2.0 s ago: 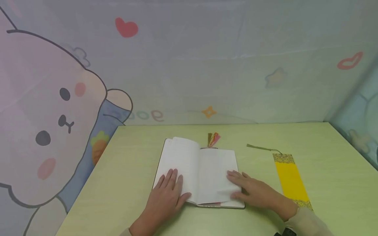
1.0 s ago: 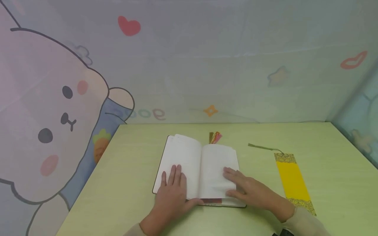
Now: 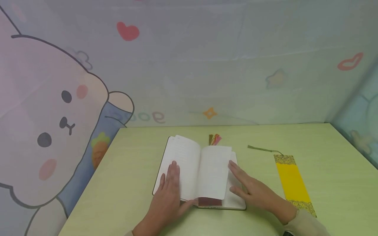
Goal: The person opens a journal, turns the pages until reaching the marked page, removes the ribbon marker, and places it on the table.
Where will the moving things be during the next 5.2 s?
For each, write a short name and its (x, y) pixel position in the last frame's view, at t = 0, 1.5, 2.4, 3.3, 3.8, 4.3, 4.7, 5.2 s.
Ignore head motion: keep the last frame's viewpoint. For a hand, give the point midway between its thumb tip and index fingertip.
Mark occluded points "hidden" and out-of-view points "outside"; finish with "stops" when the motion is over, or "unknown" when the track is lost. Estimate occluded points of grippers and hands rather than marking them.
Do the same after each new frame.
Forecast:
red bookmark with pink tassel: (210, 202) (210, 202) (210, 202) (210, 202) (209, 178) stops
right hand: (225, 172) (226, 174) (229, 167) (221, 169) (216, 170) (211, 169) (210, 170) (213, 169)

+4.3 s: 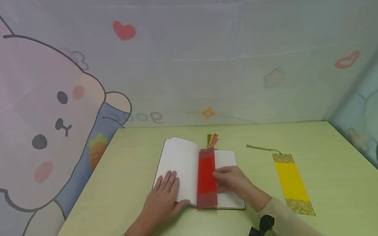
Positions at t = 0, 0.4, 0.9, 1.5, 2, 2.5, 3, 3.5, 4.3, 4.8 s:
red bookmark with pink tassel: (207, 178) (207, 177) (210, 177) (216, 175) (224, 173) (232, 172) (240, 171) (251, 171) (270, 173) (278, 173)
right hand: (210, 169) (208, 170) (212, 169) (218, 168) (226, 166) (234, 166) (242, 165) (253, 166) (270, 167) (277, 168)

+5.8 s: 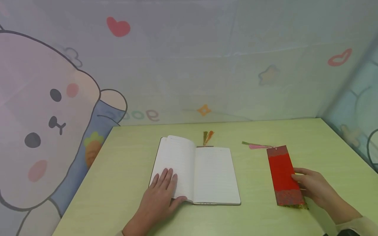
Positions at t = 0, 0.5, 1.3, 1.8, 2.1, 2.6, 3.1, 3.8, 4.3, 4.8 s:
right hand: (283, 168) (287, 167) (278, 165) (262, 162) (252, 163) (239, 164) (226, 176) (223, 182) (222, 179) (223, 171)

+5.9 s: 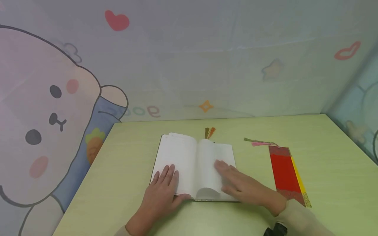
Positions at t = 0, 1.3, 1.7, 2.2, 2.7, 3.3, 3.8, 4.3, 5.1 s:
left hand: (182, 179) (181, 169) (185, 170) (185, 174) (184, 175) (183, 176) (183, 177) (185, 179) (187, 179)
right hand: (216, 172) (217, 169) (219, 170) (222, 172) (226, 176) (225, 177) (223, 176) (220, 177) (214, 177)

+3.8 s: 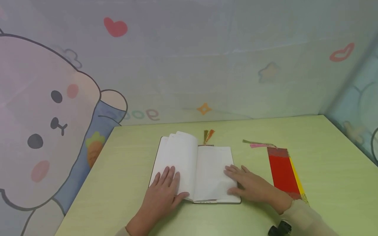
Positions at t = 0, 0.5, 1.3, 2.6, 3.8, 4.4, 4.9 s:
right hand: (222, 177) (219, 178) (213, 179) (218, 167) (217, 171) (219, 165) (217, 164)

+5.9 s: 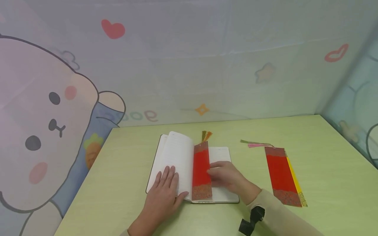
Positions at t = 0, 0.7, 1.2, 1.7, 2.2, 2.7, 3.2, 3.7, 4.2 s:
red bookmark with orange tassel: (202, 170) (205, 170) (211, 170) (216, 169) (223, 167) (231, 163) (239, 161) (250, 161) (261, 162)
right hand: (205, 166) (208, 166) (214, 166) (220, 164) (227, 163) (235, 160) (242, 157) (253, 158) (263, 158)

